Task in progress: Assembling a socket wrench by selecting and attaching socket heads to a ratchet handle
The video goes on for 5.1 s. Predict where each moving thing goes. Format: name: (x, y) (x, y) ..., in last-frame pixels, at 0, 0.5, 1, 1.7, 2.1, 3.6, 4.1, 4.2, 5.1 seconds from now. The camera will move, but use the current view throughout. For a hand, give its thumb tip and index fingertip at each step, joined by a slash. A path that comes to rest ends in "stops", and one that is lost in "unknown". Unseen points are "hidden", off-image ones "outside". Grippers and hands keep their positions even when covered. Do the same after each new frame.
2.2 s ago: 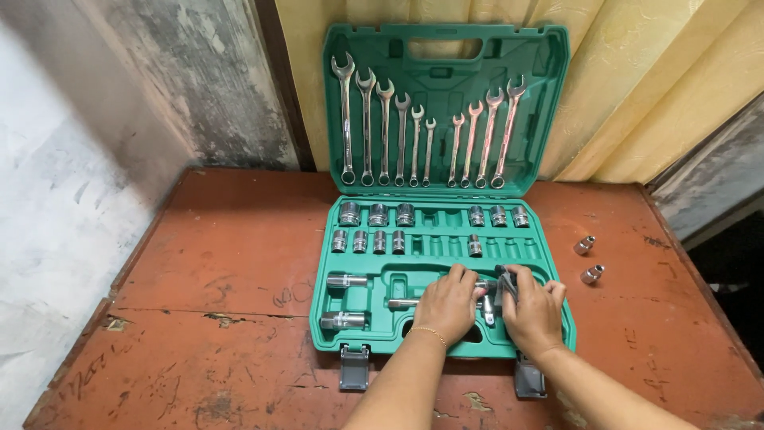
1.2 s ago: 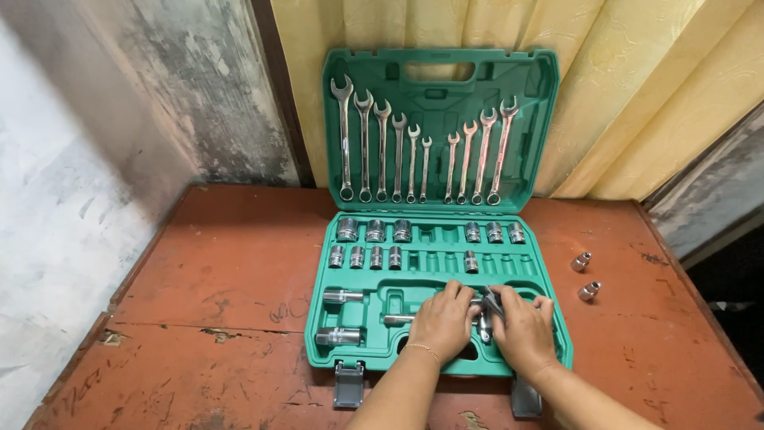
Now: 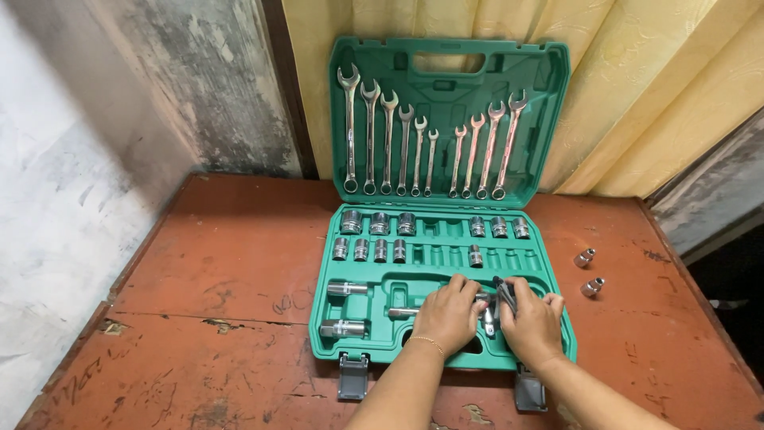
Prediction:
grey and black cloth: (506, 295) (497, 299) (506, 296) (496, 303) (503, 300) (525, 248) (529, 252) (532, 248) (536, 249)
small chrome socket: (485, 297) (482, 296) (486, 298) (481, 295) (484, 296) (499, 234) (509, 241) stops
left hand: (481, 304)/(476, 295) (480, 306)/(475, 295) (480, 305)/(474, 297) (479, 304)/(473, 295) (483, 300)/(474, 300) (488, 221)/(493, 264) (513, 259)/(509, 234) (520, 247)/(510, 233) (529, 235)/(511, 221)
right hand: (506, 301)/(505, 286) (499, 307)/(496, 287) (507, 304)/(505, 287) (500, 308)/(496, 288) (500, 306)/(498, 287) (517, 247)/(521, 234) (519, 230)/(518, 235) (525, 229)/(525, 233) (530, 228)/(530, 232)

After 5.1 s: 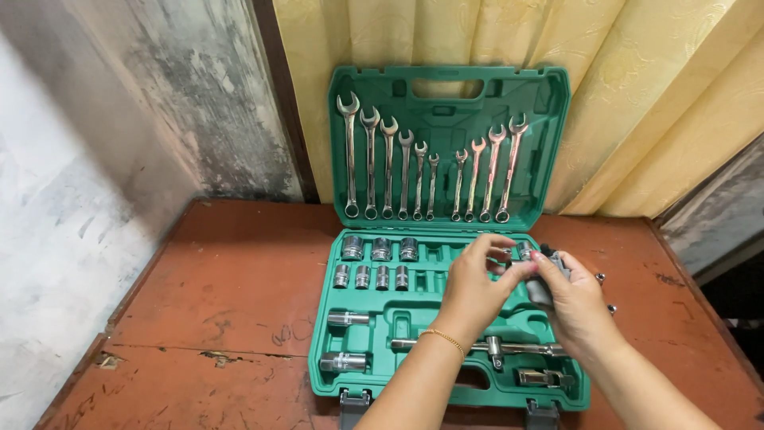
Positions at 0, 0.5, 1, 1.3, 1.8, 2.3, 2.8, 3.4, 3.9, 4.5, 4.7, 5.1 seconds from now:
grey and black cloth: (543, 277) (541, 279) (539, 286) (537, 284) (541, 278) (535, 284) (517, 289) (512, 307) (516, 302) (514, 300) (517, 307) (537, 324)
small chrome socket: (521, 266) (517, 268) (512, 279) (514, 274) (498, 254) (505, 275) (490, 284) (506, 293) (507, 290) (490, 280) (504, 290) (525, 308)
left hand: (536, 265)/(516, 249) (527, 275)/(518, 265) (512, 247)/(507, 276) (524, 265)/(513, 269) (505, 248)/(486, 230) (520, 305)/(507, 240) (501, 299)/(504, 260) (514, 279)/(480, 259) (510, 269)/(507, 276) (483, 259)/(492, 287) (504, 290)/(504, 289) (537, 296)/(509, 297)
right hand: (537, 255)/(537, 259) (531, 258)/(536, 262) (528, 261)/(535, 270) (529, 260)/(531, 265) (532, 262)/(535, 258) (541, 255)/(523, 266) (504, 278)/(495, 283) (514, 264)/(507, 281) (509, 264)/(515, 292) (510, 293)/(509, 283) (511, 297)/(507, 284) (535, 288)/(532, 289)

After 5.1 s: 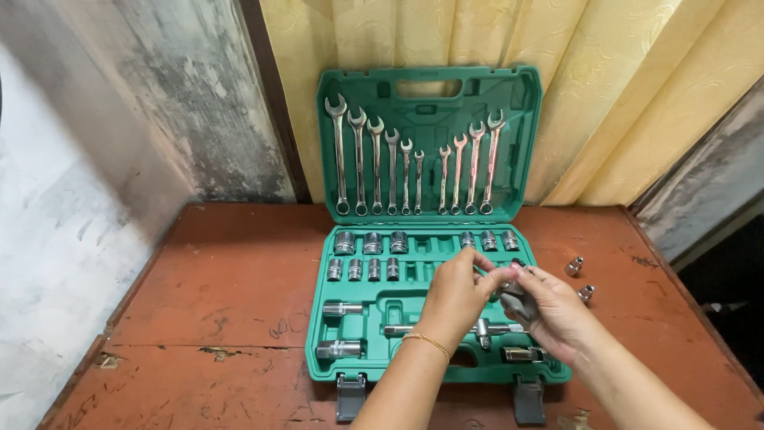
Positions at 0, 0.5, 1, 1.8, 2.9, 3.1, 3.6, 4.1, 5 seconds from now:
grey and black cloth: (519, 302) (524, 326) (531, 333) (539, 322) (536, 321) (533, 318) (531, 317) (532, 319) (538, 322)
small chrome socket: (506, 287) (512, 307) (515, 314) (527, 310) (518, 306) (521, 308) (513, 302) (517, 306) (524, 308)
left hand: (515, 272)/(490, 276) (505, 312)/(501, 305) (527, 323)/(504, 302) (521, 297)/(516, 311) (522, 312)/(514, 302) (515, 298)/(512, 306) (513, 312)/(509, 298) (511, 292)/(508, 308) (517, 298)/(518, 308)
right hand: (516, 269)/(513, 271) (515, 283)/(513, 299) (524, 296)/(527, 311) (529, 290)/(531, 299) (529, 288)/(531, 300) (526, 288)/(528, 298) (525, 285)/(526, 296) (527, 287)/(529, 297) (532, 289)/(534, 298)

